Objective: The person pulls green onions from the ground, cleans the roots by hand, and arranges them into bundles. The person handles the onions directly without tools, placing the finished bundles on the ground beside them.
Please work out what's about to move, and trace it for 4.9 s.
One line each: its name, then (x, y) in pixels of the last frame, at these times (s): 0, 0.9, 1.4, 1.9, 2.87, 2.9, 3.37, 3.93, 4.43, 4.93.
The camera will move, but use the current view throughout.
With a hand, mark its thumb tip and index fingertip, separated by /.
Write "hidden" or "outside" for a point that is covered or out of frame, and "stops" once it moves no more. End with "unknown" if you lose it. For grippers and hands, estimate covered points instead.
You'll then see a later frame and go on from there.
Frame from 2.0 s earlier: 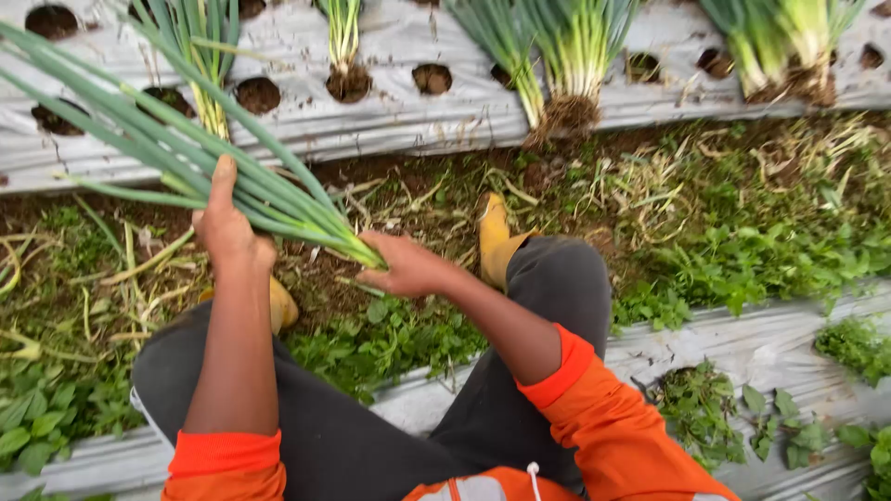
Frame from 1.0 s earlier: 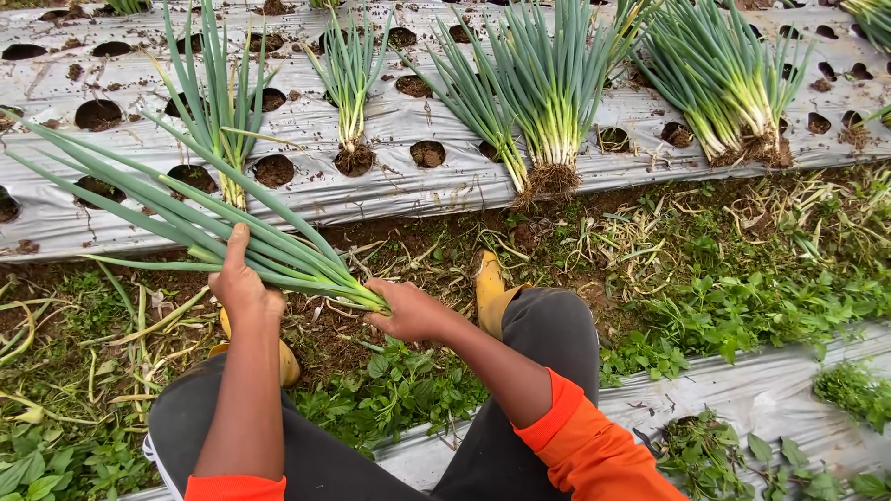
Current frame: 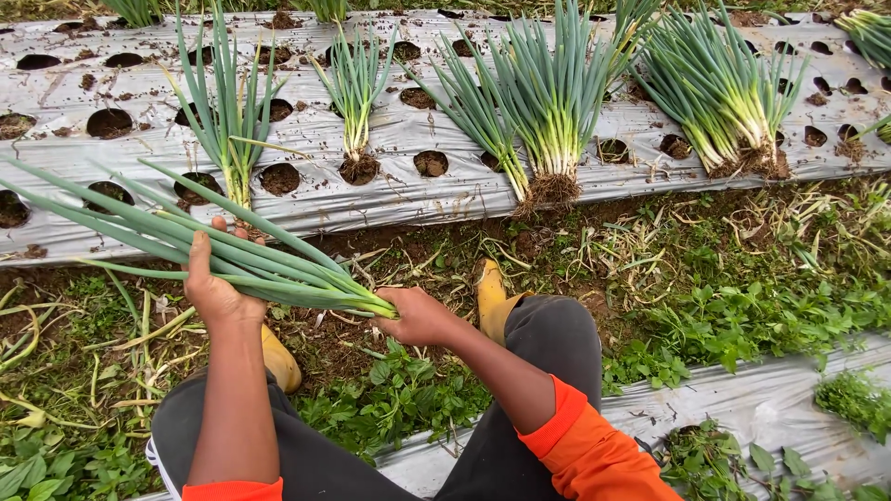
green onion bunch with trimmed leaves: (267, 269) (280, 271) (299, 278) (332, 266) (555, 75) (556, 77) (526, 115) (513, 111) (520, 116) (520, 116)
left hand: (204, 234)/(196, 230) (174, 231)/(182, 225) (130, 241)/(148, 231) (117, 267)/(127, 261) (203, 306)/(186, 278) (210, 302)/(191, 275) unknown
right hand: (380, 326)/(381, 323) (378, 311)/(382, 296) (403, 313)/(409, 293) (436, 306)/(432, 286) (545, 121)/(567, 122) (545, 121)/(568, 122) (525, 156)/(536, 155) (518, 153)/(534, 136) (384, 144)/(398, 144) (354, 132)/(372, 130)

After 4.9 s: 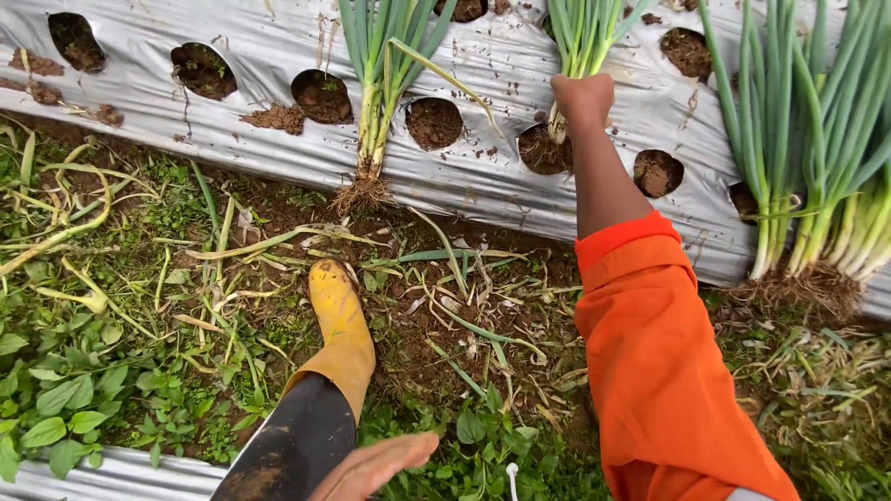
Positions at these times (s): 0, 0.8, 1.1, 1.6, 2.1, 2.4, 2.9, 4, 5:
green onion bunch with yellow-tipped leaves: (585, 28) (545, 351) (650, 373) outside outside outside outside outside outside
green onion bunch with a bent leaf: (383, 56) (383, 56) (383, 56) (383, 56) (390, 46) (386, 37) (384, 41) (273, 242) (244, 279)
left hand: (372, 499)/(419, 436) outside/(531, 383) outside/(559, 403) (398, 249)/(340, 215) (372, 170)/(319, 152) (401, 148)/(338, 117) (395, 140)/(371, 140) (434, 317)/(429, 344) (393, 330)/(384, 371)
right hand: (558, 80)/(583, 84) (543, 470)/(543, 405) (558, 455)/(576, 401) (705, 391)/(736, 364) (831, 398)/(868, 384) (839, 400)/(871, 392) (827, 408)/(859, 396) (777, 439)/(774, 429) (705, 461)/(717, 483)

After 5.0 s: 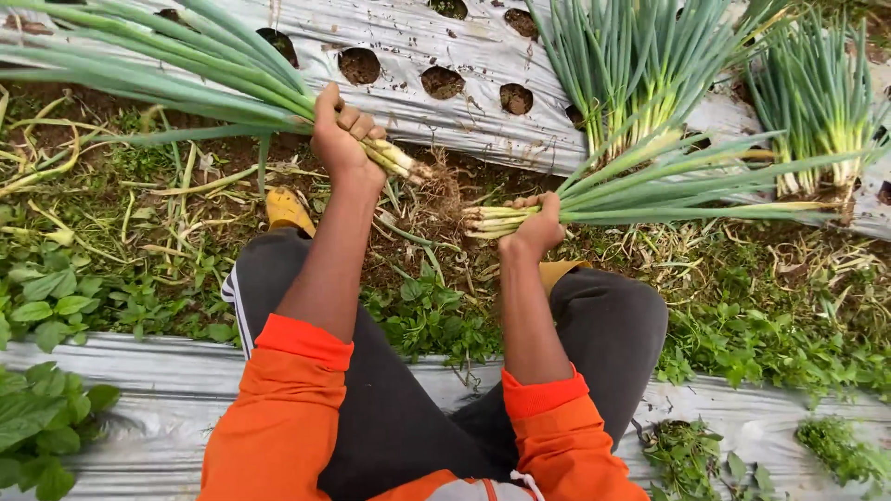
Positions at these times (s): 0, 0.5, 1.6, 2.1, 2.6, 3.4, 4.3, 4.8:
green onion bunch with yellow-tipped leaves: (640, 195) (611, 208) (672, 156) (629, 166) (640, 116) (698, 147) (616, 173) (652, 188)
green onion bunch with a bent leaf: (244, 86) (204, 83) (234, 87) (246, 73) (336, 30) (314, 75) (226, 74) (201, 141)
left hand: (344, 86)/(340, 112) (304, 70)/(310, 94) (341, 98)/(343, 108) (341, 91)/(347, 99) (416, 108)/(415, 117) (396, 110)/(401, 123) (328, 83)/(332, 103) (309, 127)/(316, 134)
right hand: (541, 192)/(548, 200) (531, 221)/(531, 231) (578, 143)/(581, 146) (527, 183)/(540, 178) (532, 170)/(549, 157) (585, 153)/(593, 165) (514, 195)/(523, 197) (568, 162)/(578, 161)

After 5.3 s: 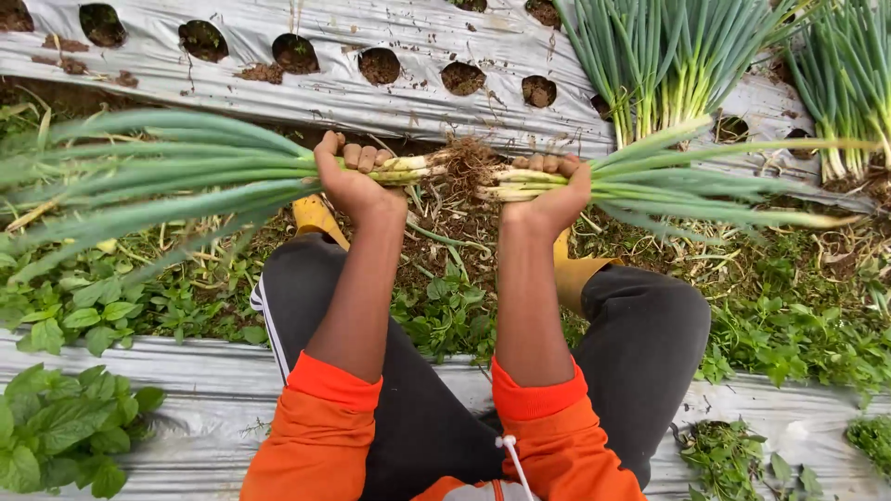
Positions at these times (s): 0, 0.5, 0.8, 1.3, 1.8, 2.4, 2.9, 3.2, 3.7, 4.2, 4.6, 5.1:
green onion bunch with yellow-tipped leaves: (654, 181) (647, 189) (669, 157) (628, 195) (621, 189) (605, 199) (619, 188) (677, 166) (615, 215) (687, 185) (722, 160) (652, 184)
green onion bunch with a bent leaf: (230, 170) (214, 171) (218, 159) (224, 145) (266, 108) (297, 70) (312, 74) (342, 74) (284, 99) (287, 106) (278, 127) (259, 139)
left hand: (332, 138)/(338, 142) (301, 131)/(308, 133) (322, 130)/(330, 147) (329, 132)/(335, 139) (337, 114)/(346, 115) (368, 117)/(381, 117) (379, 116)/(411, 94) (406, 126)/(424, 104) (356, 107)/(381, 83) (358, 122)/(386, 104) (351, 132)/(372, 119) (338, 131)/(357, 121)
right hand: (560, 166)/(569, 165) (526, 201)/(538, 196) (572, 150)/(585, 147) (529, 208)/(538, 201) (506, 233)/(519, 222) (516, 235)/(526, 226) (518, 231)/(525, 219) (553, 206)/(563, 193) (520, 253)/(526, 245) (550, 214)/(561, 206) (611, 176)/(615, 170) (570, 178)/(574, 181)

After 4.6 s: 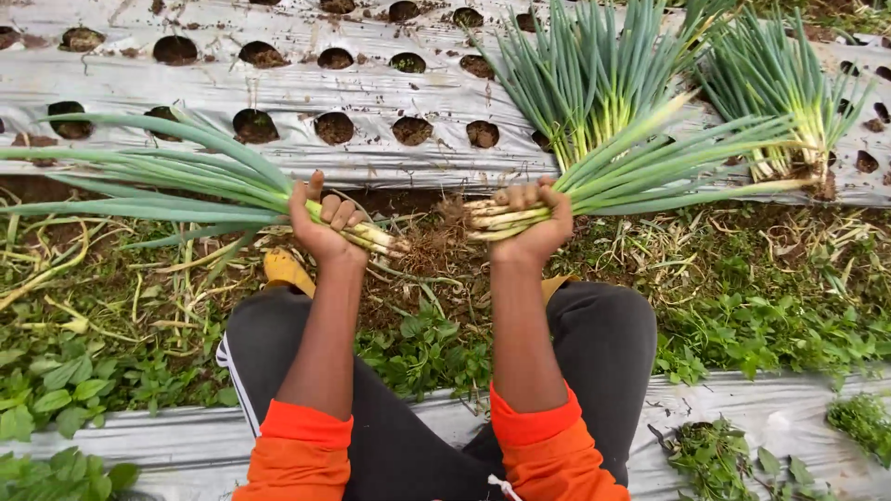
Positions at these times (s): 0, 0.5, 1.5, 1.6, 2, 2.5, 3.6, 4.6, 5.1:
green onion bunch with yellow-tipped leaves: (626, 174) (575, 202) (544, 185) (531, 206) (573, 168) (616, 162) (596, 132) (552, 134) (516, 147)
green onion bunch with a bent leaf: (230, 188) (211, 200) (181, 209) (181, 206) (179, 205) (201, 196) (278, 125) (287, 71) (297, 72)
left hand: (299, 185)/(318, 172) (287, 186)/(304, 175) (256, 185)/(275, 178) (259, 187)/(278, 182) (264, 185)/(281, 176) (302, 190)/(312, 193) (346, 186)/(331, 194) (307, 130)/(271, 114) (311, 125)/(275, 115)
right hand: (538, 199)/(541, 193) (505, 204)/(509, 207) (461, 231)/(465, 232) (457, 245)/(465, 241) (480, 203)/(488, 203) (518, 197)/(523, 193) (549, 199)/(549, 189) (526, 216)/(534, 225) (502, 211)/(506, 217)

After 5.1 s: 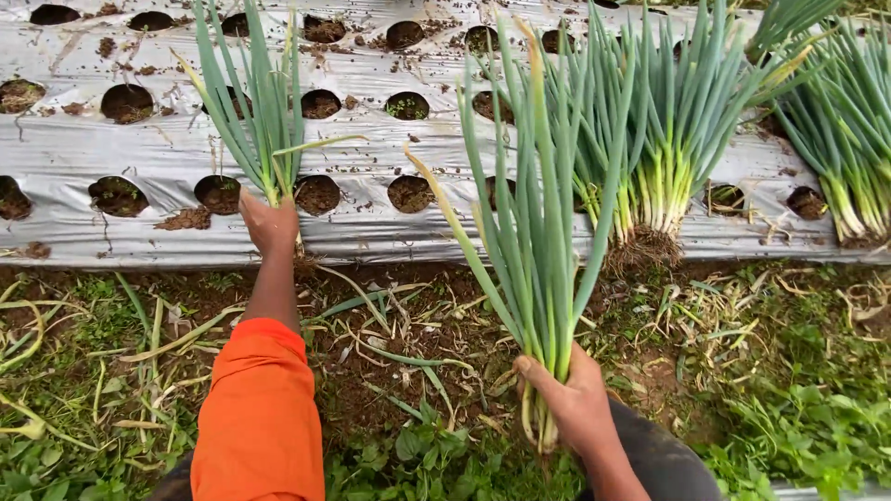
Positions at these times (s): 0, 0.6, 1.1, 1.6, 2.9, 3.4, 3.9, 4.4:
green onion bunch with yellow-tipped leaves: (540, 264) (475, 265) (380, 249) (351, 252) (374, 263) (241, 281) (166, 302) (179, 314)
green onion bunch with a bent leaf: (265, 139) (252, 186) stops
pale wilted onion leaf: hidden hidden hidden hidden (385, 425) (430, 484) outside (439, 494)
left hand: (287, 198)/(242, 189) (482, 411)/(447, 352) (408, 348)/(388, 305) (347, 322)/(376, 298) (388, 341)/(390, 313) (256, 323)/(292, 307) (180, 327)/(219, 304) (194, 337)/(225, 307)
right hand: (520, 363)/(526, 360) (457, 379)/(469, 340) (413, 396)/(415, 340) (405, 384)/(394, 377) (402, 402)/(398, 406) (421, 500)/outside outside (464, 434)/(460, 410)

